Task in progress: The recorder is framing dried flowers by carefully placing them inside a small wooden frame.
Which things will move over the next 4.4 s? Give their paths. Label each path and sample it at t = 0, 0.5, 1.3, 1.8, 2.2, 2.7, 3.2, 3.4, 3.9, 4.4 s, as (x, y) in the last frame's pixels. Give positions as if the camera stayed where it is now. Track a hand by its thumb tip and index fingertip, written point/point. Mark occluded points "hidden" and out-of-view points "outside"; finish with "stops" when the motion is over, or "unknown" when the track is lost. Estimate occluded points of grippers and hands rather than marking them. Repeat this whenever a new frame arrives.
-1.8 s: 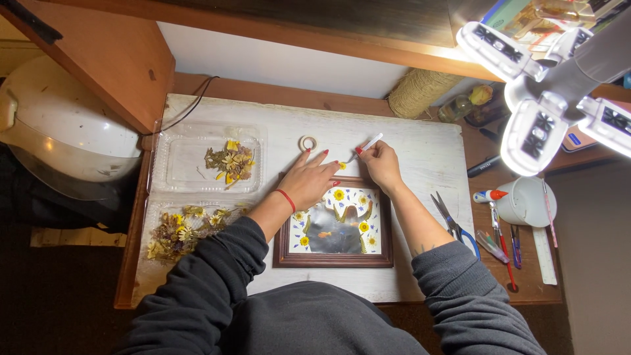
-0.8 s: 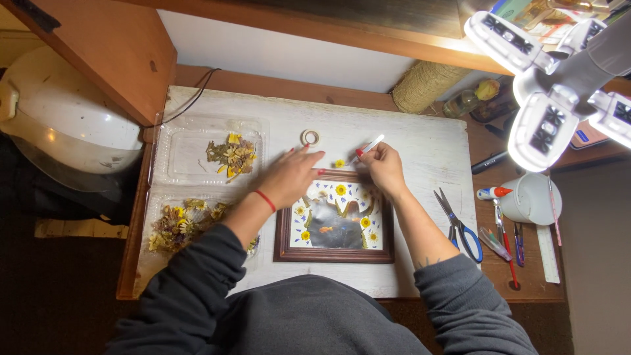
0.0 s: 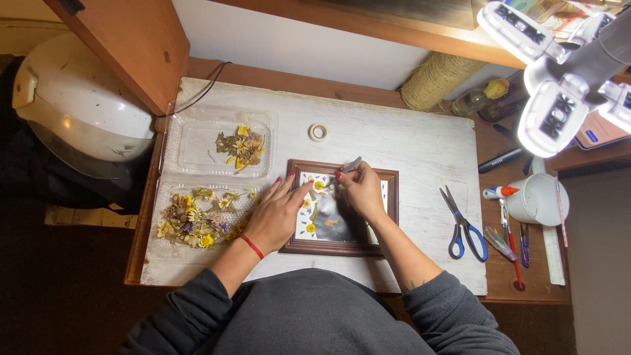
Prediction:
metal tweezers: (345, 171) (344, 171) (363, 175) (373, 185) (383, 184) (419, 185) (412, 199) (410, 197) (405, 199) (405, 199)
small roll of tape: (317, 132) (317, 132) (317, 132) (317, 132) (317, 132) (317, 132) (317, 132) (317, 132) (325, 153) (335, 182)
left hand: (296, 201)/(311, 181) (309, 208)/(321, 184) (322, 218)/(325, 186) (324, 215)/(323, 183) (323, 215)/(323, 185) (300, 189)/(296, 160) (294, 178)/(299, 171) (313, 153)/(313, 151) (324, 131)/(328, 129) (342, 202)/(349, 188)
right hand: (339, 175)/(344, 172) (338, 175)/(344, 172) (356, 180)/(362, 177) (367, 187)/(373, 183) (375, 187)/(379, 183) (421, 188)/(417, 188) (415, 198)/(420, 198) (415, 197)/(419, 197) (418, 201)/(421, 199) (407, 212)/(411, 203)

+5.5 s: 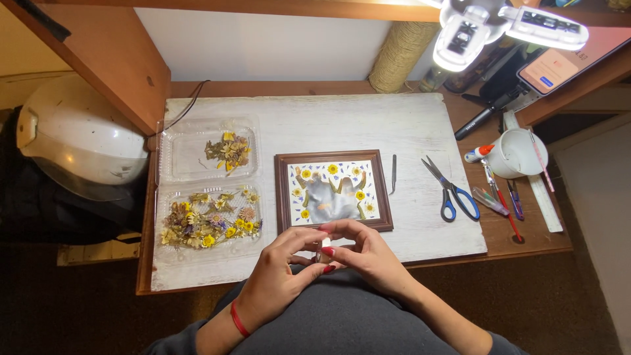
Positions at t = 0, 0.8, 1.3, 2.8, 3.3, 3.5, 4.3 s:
small roll of tape: (325, 249) (324, 248) (321, 238) (293, 208) (315, 193) (320, 188) (323, 195)
blue-handled scissors: (449, 188) (449, 188) (449, 188) (457, 185) (406, 189) (401, 197) (383, 197)
left hand: (326, 268)/(330, 234) (321, 260)/(333, 233) (320, 249)/(331, 224) (301, 220)/(306, 192) (317, 207)/(328, 179) (323, 204)/(333, 177) (321, 208)/(334, 182)
right hand: (331, 249)/(322, 229) (331, 240)/(325, 222) (331, 237)/(328, 217) (459, 202)/(473, 184) (417, 219)/(411, 187) (420, 223)/(410, 188) (410, 223)/(390, 187)

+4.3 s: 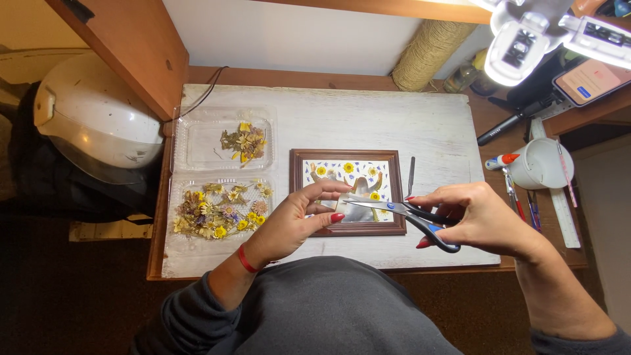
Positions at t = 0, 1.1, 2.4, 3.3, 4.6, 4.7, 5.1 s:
small roll of tape: (339, 203) (337, 199) (318, 122) (317, 133) stops
blue-handled scissors: (402, 209) (399, 209) (461, 206) (466, 209) stops
left hand: (336, 216)/(352, 191) (337, 214)/(352, 190) (320, 125)/(316, 102) (332, 163)/(344, 153) (349, 249)/(351, 194) stops
right hand: (428, 239)/(409, 199) (421, 233)/(402, 199) (459, 230)/(476, 211) (417, 182)/(415, 169) (360, 203)/(355, 185) stops

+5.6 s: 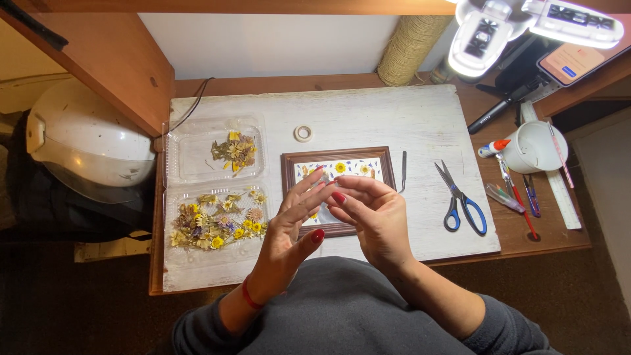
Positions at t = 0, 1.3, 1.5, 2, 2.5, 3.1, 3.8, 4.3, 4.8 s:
metal tweezers: (404, 171) (404, 171) (404, 171) (404, 171) (404, 171) (404, 171) (404, 171) (403, 163) (418, 149)
left hand: (323, 233)/(332, 188) (319, 229)/(331, 190) (319, 230)/(332, 191) (318, 229)/(332, 191) (269, 190)/(319, 181) (244, 187)/(281, 173) (309, 242)/(296, 194) stops
right hand: (345, 197)/(341, 180) (343, 198)/(338, 180) (344, 197)/(337, 181) (343, 196)/(338, 182) (370, 188)/(366, 177) (428, 188)/(428, 182) (412, 168)/(418, 168) (405, 171)/(413, 170) (415, 159)/(426, 150)

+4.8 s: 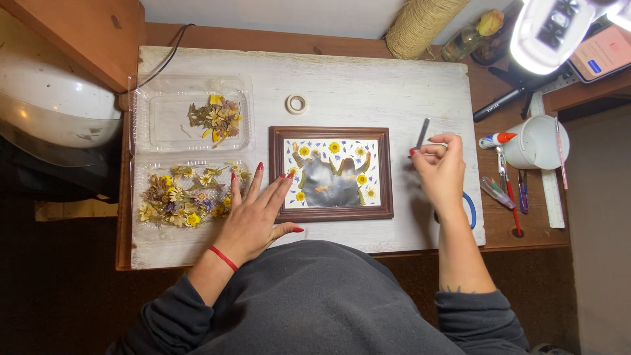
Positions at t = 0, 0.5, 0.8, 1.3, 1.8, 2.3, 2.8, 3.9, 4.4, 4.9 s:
metal tweezers: (419, 141) (321, 149) (302, 145) (293, 144) (342, 100) (345, 99) (333, 140) (316, 183) (310, 193) (305, 182)
small pale dried daisy: (293, 171) (293, 171) (293, 171) (288, 177) (321, 126) (328, 116) (320, 120) stops
small piece of tape: hidden hidden hidden hidden hidden hidden (286, 179) (293, 191) (288, 187) (292, 183)
left hand: (301, 231)/(288, 177) (301, 232)/(290, 178) (300, 231)/(290, 179) (301, 234)/(291, 182) (283, 217)/(279, 171) (259, 203)/(271, 171) (202, 173)/(282, 180) (210, 183)/(291, 196) (206, 182)/(288, 182) (206, 180)/(290, 181)
right hand: (415, 152)/(427, 143) (324, 155)/(323, 151) (305, 151)/(307, 147) (299, 150)/(298, 147) (341, 110)/(342, 109) (349, 103)/(355, 101) (341, 144)/(342, 137) (320, 183)/(320, 180) (315, 191)/(315, 187) (316, 177)/(315, 169)

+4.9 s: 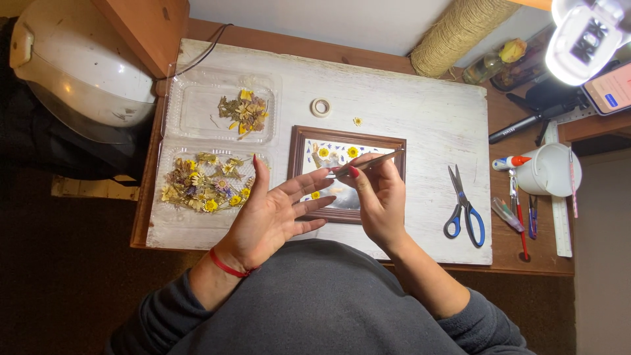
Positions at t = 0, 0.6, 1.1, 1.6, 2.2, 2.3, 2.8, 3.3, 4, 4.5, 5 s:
metal tweezers: (363, 166) (367, 162) (366, 163) (366, 163) (364, 161) (363, 161) (364, 162) (360, 164) (354, 163) (351, 173) (358, 171)
small piece of tape: (330, 175) (329, 175) (330, 176) (329, 176) (329, 176) (329, 176) (330, 180) (327, 180) (326, 183) (323, 183) (319, 180)
left hand: (254, 160)/(327, 173) (253, 159)/(326, 171) (261, 166)/(326, 175) (266, 169)/(325, 175) (260, 165)/(327, 177) (261, 165)/(327, 177) (258, 161)/(327, 180) (253, 158)/(323, 180) (252, 159)/(324, 181) (248, 158)/(320, 187) (242, 160)/(315, 186)
right hand: (354, 171)/(353, 164) (355, 168)/(355, 160) (355, 168)/(354, 162) (355, 167)/(353, 162) (356, 167)/(355, 159) (355, 167)/(355, 161) (349, 170)/(349, 167) (348, 173)/(348, 168) (340, 178)/(342, 166) (336, 180)/(337, 179) (338, 184)/(338, 179)

